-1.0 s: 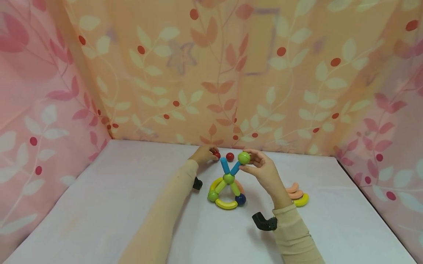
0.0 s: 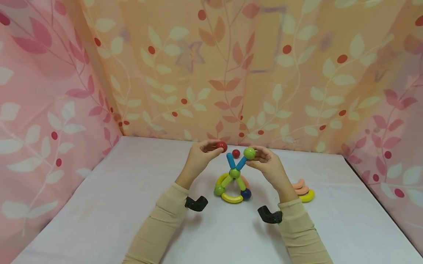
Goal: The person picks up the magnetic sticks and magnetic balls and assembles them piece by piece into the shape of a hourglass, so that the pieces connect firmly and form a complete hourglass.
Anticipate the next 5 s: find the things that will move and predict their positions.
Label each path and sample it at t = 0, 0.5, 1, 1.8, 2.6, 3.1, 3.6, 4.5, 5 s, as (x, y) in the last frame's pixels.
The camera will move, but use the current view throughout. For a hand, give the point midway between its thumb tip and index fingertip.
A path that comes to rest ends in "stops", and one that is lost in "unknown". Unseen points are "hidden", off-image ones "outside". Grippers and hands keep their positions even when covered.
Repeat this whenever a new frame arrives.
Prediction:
yellow curved magnetic stick: (309, 197) (309, 197) (309, 197) (309, 197) (309, 197) (302, 196) (304, 182) (257, 142) (250, 140)
left hand: (221, 145) (227, 148) (227, 153) (232, 160) stops
right hand: (248, 155) (248, 154) (249, 152) (315, 177) (315, 194) (307, 194) (302, 180) (259, 140) (250, 139)

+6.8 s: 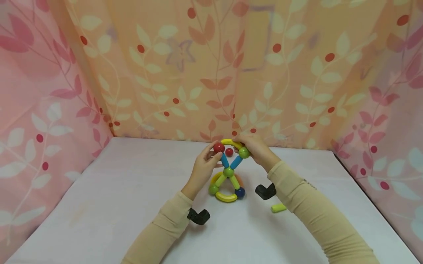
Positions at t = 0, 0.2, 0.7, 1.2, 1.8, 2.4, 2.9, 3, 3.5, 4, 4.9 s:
red magnetic ball: (219, 148) (219, 148) (219, 149) (219, 148) (220, 149) (220, 149) (220, 149) (220, 149) (219, 149) (215, 150) (212, 156)
yellow curved magnetic stick: (232, 142) (233, 142) (233, 144) (235, 145) (236, 146) (236, 146) (236, 146) (236, 146) (235, 145) (229, 144) (221, 145)
right hand: (232, 140) (232, 140) (233, 141) (234, 141) (234, 144) (254, 145) (245, 189) (243, 189) (239, 189) (237, 186) (236, 180)

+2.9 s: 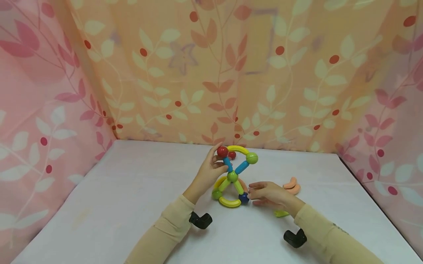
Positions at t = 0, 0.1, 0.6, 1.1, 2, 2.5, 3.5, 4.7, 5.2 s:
red magnetic ball: (222, 152) (222, 152) (221, 152) (218, 153) (214, 159) stops
yellow curved magnetic stick: (239, 149) (239, 149) (237, 148) (232, 147) (223, 148) stops
light green straight magnetic stick: (282, 213) (282, 213) (282, 213) (282, 213) (282, 213) (282, 213) (279, 210) (234, 169) (234, 170)
right hand: (247, 192) (246, 192) (242, 192) (240, 189) (238, 184) (277, 188) (278, 212) (236, 170) (239, 153)

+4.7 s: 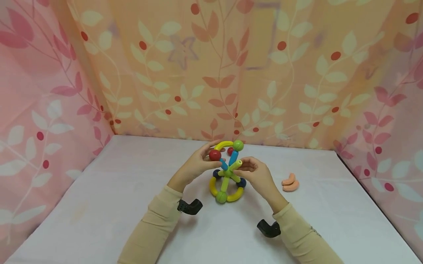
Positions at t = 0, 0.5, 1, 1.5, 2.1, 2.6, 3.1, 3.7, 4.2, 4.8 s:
red magnetic ball: (231, 152) (231, 152) (231, 152) (231, 154) (245, 154) (247, 158) (242, 158) stops
right hand: (237, 167) (239, 150) (235, 149) (231, 153) (243, 155) (244, 159) (239, 160) (267, 157) (302, 179) (299, 187)

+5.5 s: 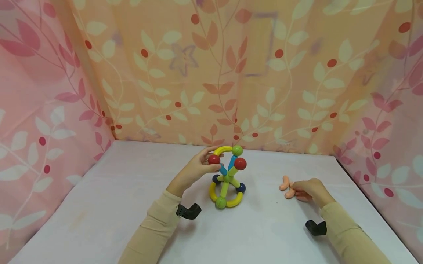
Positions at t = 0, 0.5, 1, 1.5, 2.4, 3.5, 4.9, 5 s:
red magnetic ball: (214, 160) (214, 160) (214, 160) (214, 160) (214, 160) (219, 166) stops
yellow curved magnetic stick: (223, 149) (223, 149) (223, 149) (223, 149) (223, 149) (218, 150) (215, 154) (215, 154)
peach curved magnetic stick: (292, 191) (274, 170) (257, 153) (251, 156) (248, 160) (242, 150) stops
right hand: (294, 187) (273, 166) (254, 149) (249, 150) (250, 157) (238, 178) (283, 184) (279, 184)

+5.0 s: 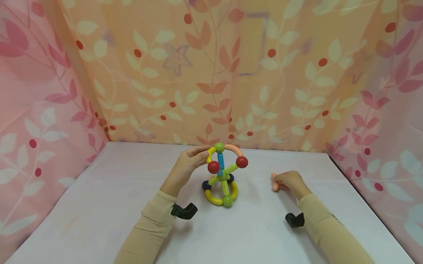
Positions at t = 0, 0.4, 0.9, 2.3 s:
peach curved magnetic stick: (275, 183) (256, 181) (241, 180) (228, 172)
right hand: (274, 181) (256, 177) (238, 177) (231, 168)

